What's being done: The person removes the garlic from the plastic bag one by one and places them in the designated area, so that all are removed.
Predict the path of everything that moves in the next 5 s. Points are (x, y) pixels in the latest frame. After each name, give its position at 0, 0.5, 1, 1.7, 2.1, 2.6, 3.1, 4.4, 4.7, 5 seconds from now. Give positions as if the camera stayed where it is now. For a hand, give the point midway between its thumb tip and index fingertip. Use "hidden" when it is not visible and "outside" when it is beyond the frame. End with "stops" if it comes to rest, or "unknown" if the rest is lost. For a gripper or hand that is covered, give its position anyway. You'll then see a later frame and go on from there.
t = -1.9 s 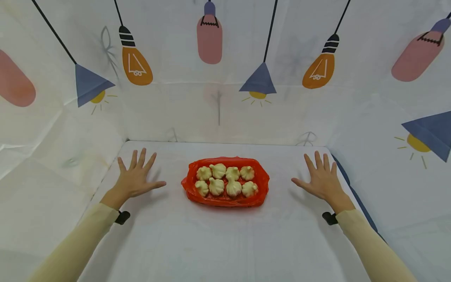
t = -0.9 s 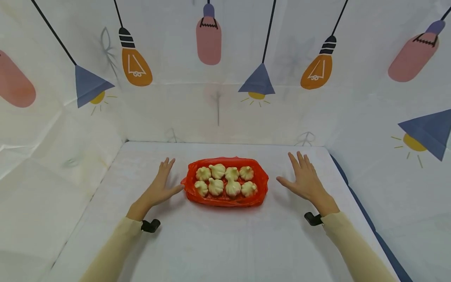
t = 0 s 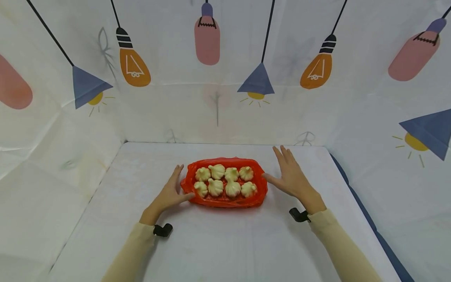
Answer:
left hand: (188, 181) (196, 184) stops
right hand: (270, 162) (254, 161) (238, 162) (221, 165) (219, 163) (213, 165) (209, 166) (203, 174) stops

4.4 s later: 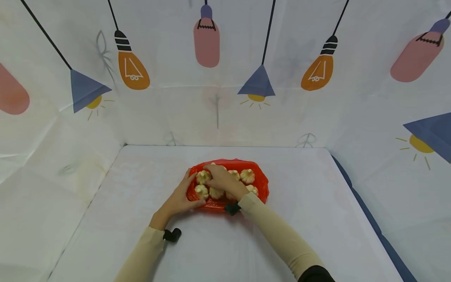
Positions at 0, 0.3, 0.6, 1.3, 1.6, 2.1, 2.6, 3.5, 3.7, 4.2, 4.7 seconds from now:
white garlic bulb: (203, 177) (203, 177) (203, 178) (204, 178) (204, 178) (205, 174) (210, 168) (245, 158) (252, 156) (268, 158) (277, 163)
right hand: (203, 177) (203, 179) (203, 180) (203, 180) (205, 180) (205, 175) (211, 170) (250, 158) (257, 156) (273, 159) (282, 164)

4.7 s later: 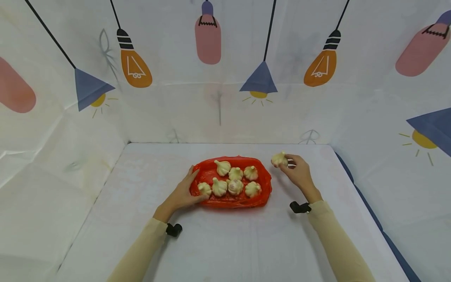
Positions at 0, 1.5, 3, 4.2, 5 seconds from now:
right hand: (285, 161) (279, 165) (287, 164) (257, 159) (245, 160)

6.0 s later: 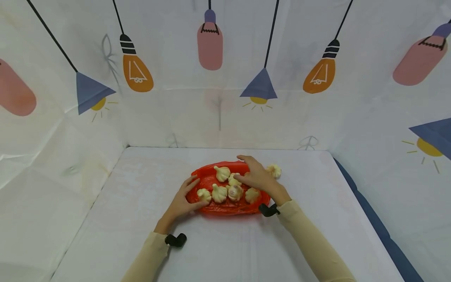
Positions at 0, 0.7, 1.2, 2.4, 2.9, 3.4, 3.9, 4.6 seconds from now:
white garlic bulb: (223, 174) (223, 174) (223, 174) (222, 173) (221, 174) (221, 171) (224, 166) (247, 155)
right hand: (236, 167) (230, 171) (226, 172) (220, 173) (219, 175) (221, 171) (224, 167) (249, 156)

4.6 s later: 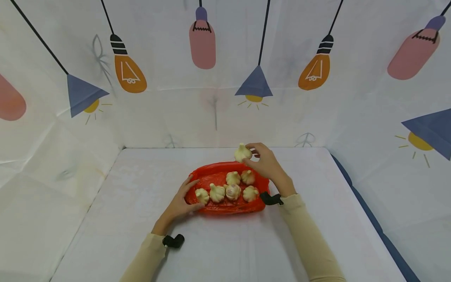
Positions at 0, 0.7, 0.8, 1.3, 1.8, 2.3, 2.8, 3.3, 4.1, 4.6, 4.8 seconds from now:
white garlic bulb: (243, 154) (281, 153) (283, 155) (288, 165) stops
right hand: (245, 154) (286, 154) (289, 156) (293, 167) (293, 170) (291, 169) (292, 168) (293, 167) (272, 166) (239, 173) (224, 179)

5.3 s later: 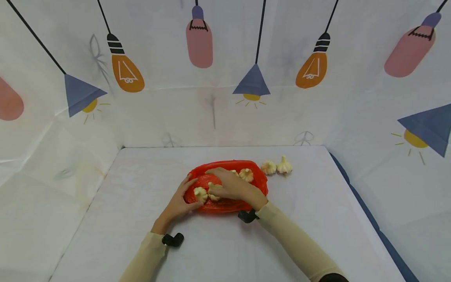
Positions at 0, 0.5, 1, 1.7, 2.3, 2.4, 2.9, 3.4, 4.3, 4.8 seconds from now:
white garlic bulb: (200, 194) (200, 194) (200, 194) (200, 194) (200, 194) (200, 194) (200, 191) (203, 182) (239, 160) (268, 156)
right hand: (208, 183) (202, 188) (198, 195) (197, 199) (199, 198) (199, 198) (200, 194) (204, 184) (244, 162) (274, 158)

